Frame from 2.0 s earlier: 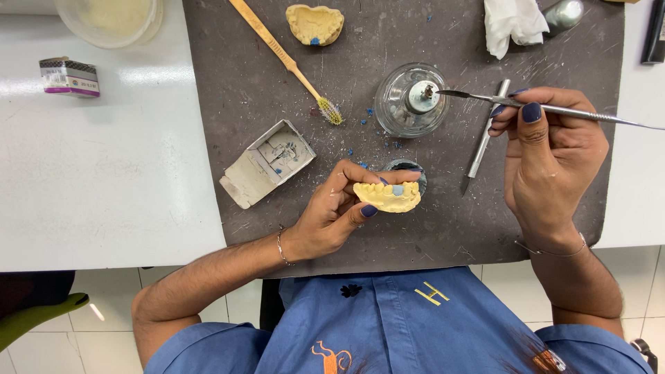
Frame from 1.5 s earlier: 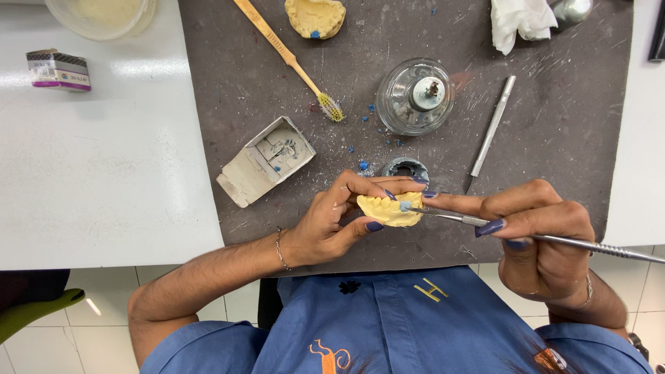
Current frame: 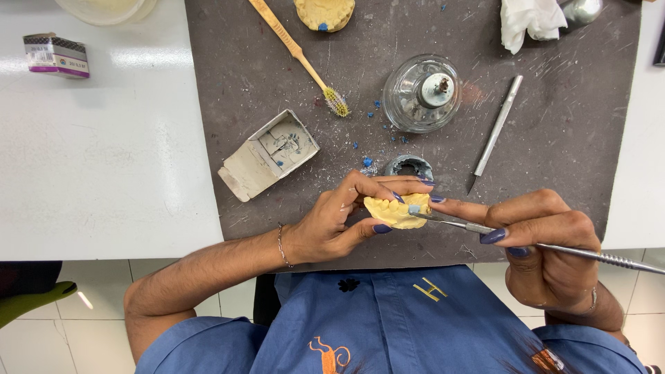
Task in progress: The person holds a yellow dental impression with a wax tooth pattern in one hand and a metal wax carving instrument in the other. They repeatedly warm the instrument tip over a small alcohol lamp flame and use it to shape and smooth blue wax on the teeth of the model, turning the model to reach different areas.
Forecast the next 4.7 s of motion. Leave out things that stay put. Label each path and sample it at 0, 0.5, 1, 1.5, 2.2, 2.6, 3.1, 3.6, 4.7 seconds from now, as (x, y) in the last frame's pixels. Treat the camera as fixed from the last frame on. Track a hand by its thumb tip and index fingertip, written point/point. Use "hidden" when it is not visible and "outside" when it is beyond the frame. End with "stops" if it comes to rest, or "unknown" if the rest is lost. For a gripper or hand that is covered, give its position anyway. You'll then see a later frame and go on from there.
double-ended metal wax carving spatula: (542, 244) (541, 250) (542, 251) (541, 251) (542, 250) (546, 254) (541, 259) (545, 255) (524, 161)
left hand: (385, 229)/(391, 200) (385, 230)/(390, 202) (386, 229)/(391, 202) (386, 231)/(391, 203) (387, 232)/(393, 204) (385, 232)/(393, 204) (379, 237)/(381, 208) (385, 237)/(384, 209) (389, 236)/(385, 213)
right hand: (508, 243)/(505, 231) (507, 249)/(507, 238) (511, 250)/(508, 240) (509, 251)/(506, 244) (509, 249)/(505, 240) (511, 251)/(505, 244) (514, 248)/(520, 242) (522, 248)/(526, 237) (482, 136)/(499, 121)

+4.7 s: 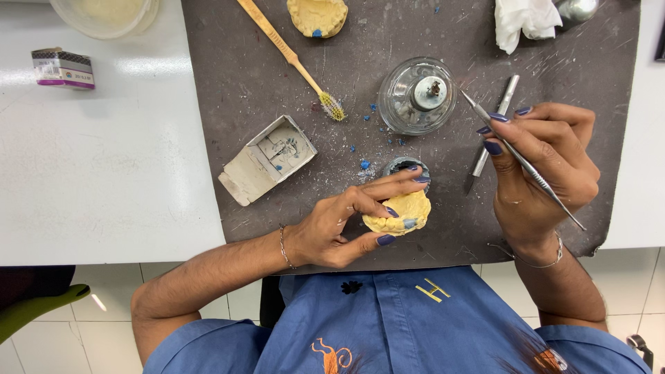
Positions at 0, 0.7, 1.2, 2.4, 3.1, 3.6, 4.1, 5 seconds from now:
yellow dental model with blue wax tooth: (399, 213) (399, 209) (397, 198) (394, 188) (394, 187) (391, 187) (389, 180) (389, 194)
double-ended metal wax carving spatula: (523, 161) (508, 170) (511, 167) (510, 170) (554, 145) (560, 144) (525, 150) (563, 150)
left hand: (387, 238)/(383, 215) (392, 240)/(392, 225) (386, 230)/(391, 202) (377, 193)/(402, 172) (374, 188)/(392, 178) (369, 194)/(386, 177) (367, 187)/(382, 173) (372, 207)/(384, 188)
right hand: (480, 137)/(497, 122) (476, 155)/(487, 151) (481, 150)/(489, 147) (491, 172)/(485, 165) (526, 135)/(526, 123) (541, 138)/(537, 130) (499, 154)/(490, 156) (523, 140)/(526, 125)

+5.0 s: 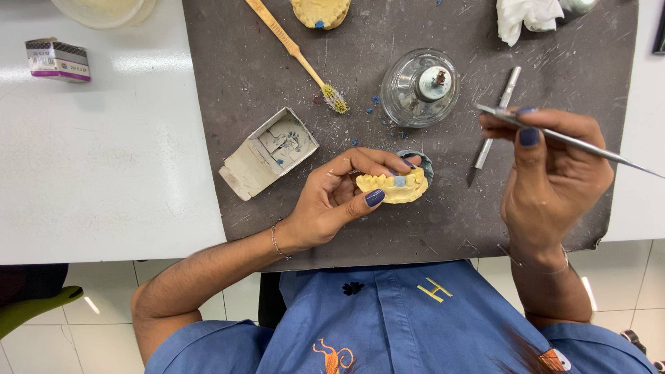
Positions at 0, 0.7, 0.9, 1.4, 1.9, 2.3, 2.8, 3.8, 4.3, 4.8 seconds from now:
double-ended metal wax carving spatula: (566, 139) (529, 242) (529, 243) (530, 240) (535, 241) (537, 241) (537, 243) (533, 151) (546, 144) (530, 154)
left hand: (375, 200)/(387, 180) (377, 211)/(384, 187) (378, 210)/(383, 192) (379, 209)/(385, 188) (379, 211)/(386, 189) (379, 213)/(385, 194) (380, 211)/(386, 189) (380, 209)/(380, 181) (378, 203)/(372, 171) (378, 202)/(375, 161)
right hand: (527, 130)/(529, 115) (492, 226)/(494, 212) (487, 227)/(489, 212) (492, 227)/(495, 212) (492, 226)/(499, 214) (498, 222)/(503, 210) (499, 228)/(504, 214) (497, 134)/(510, 124) (521, 149)/(517, 145) (502, 156)/(499, 157)

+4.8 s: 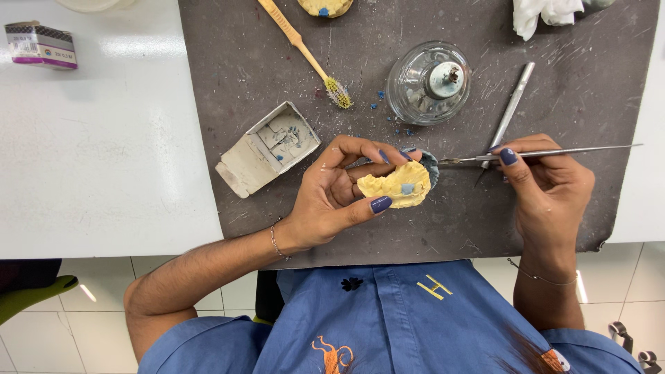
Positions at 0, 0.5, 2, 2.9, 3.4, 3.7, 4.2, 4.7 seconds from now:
yellow dental model with blue wax tooth: (396, 186) (398, 186) (402, 198) (402, 199) (403, 199) (402, 199) (401, 192) (399, 189)
double-ended metal wax carving spatula: (537, 154) (565, 130) (547, 217) (548, 223) (544, 226) (544, 228) (551, 230) (543, 232)
left hand: (381, 202)/(379, 160) (385, 202)/(378, 162) (389, 216)/(382, 163) (390, 217)/(383, 164) (390, 216)/(383, 165) (389, 218)/(383, 165) (384, 213)/(382, 162) (384, 210)/(380, 161)
right hand: (509, 155)/(505, 155) (541, 128)/(551, 118) (522, 210)/(523, 197) (522, 213)/(528, 205) (516, 220)/(522, 211) (517, 221)/(521, 211) (531, 224)/(533, 214) (523, 223)/(526, 211)

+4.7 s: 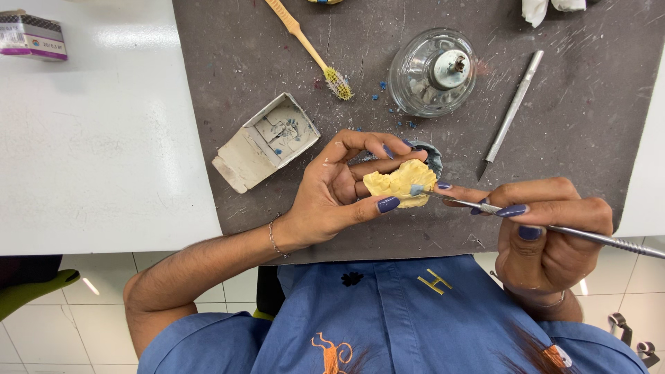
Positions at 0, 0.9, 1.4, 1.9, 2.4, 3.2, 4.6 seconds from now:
double-ended metal wax carving spatula: (549, 228) (542, 237) (547, 234) (552, 224) (562, 153) (541, 151) (572, 220)
right hand: (528, 218)/(532, 207) (516, 228)/(522, 213) (523, 221)/(532, 212) (533, 215)/(541, 205) (527, 129)/(539, 128) (516, 151)/(509, 153) (560, 217)/(550, 200)

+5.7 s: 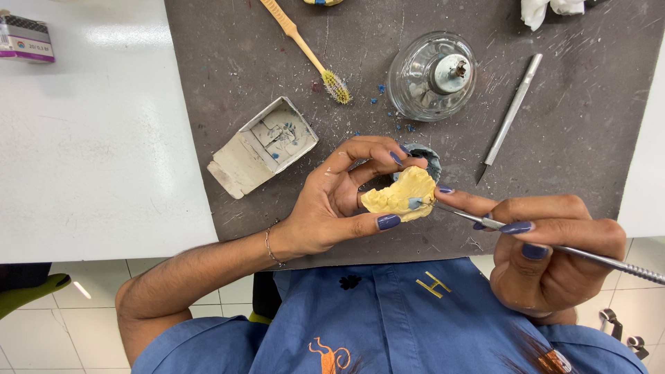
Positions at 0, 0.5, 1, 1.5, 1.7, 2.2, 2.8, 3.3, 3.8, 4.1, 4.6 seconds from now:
yellow dental model with blue wax tooth: (402, 196) (402, 199) (403, 199) (402, 200) (403, 202) (399, 209) (401, 213) (403, 212) (402, 212) (402, 213) (398, 201)
double-ended metal wax carving spatula: (549, 244) (549, 245) (545, 254) (542, 258) (543, 242) (537, 242) (533, 282) (526, 290) (525, 291) (531, 286) (550, 241)
left hand: (388, 223)/(392, 163) (389, 230)/(398, 172) (389, 231)/(398, 172) (391, 230)/(399, 173) (393, 232)/(404, 174) (401, 243)/(414, 183) (404, 255)/(408, 188) (404, 256)/(408, 186) (405, 256)/(409, 186) (406, 255)/(409, 188) (405, 244)/(401, 177)
right hand: (535, 237)/(540, 221) (532, 240)/(538, 223) (518, 234)/(531, 227) (511, 239)/(530, 230) (526, 232)/(528, 221) (527, 243)/(535, 219) (502, 273)/(536, 251) (483, 273)/(520, 259) (490, 274)/(509, 254) (484, 270)/(530, 259) (541, 241)/(535, 222)

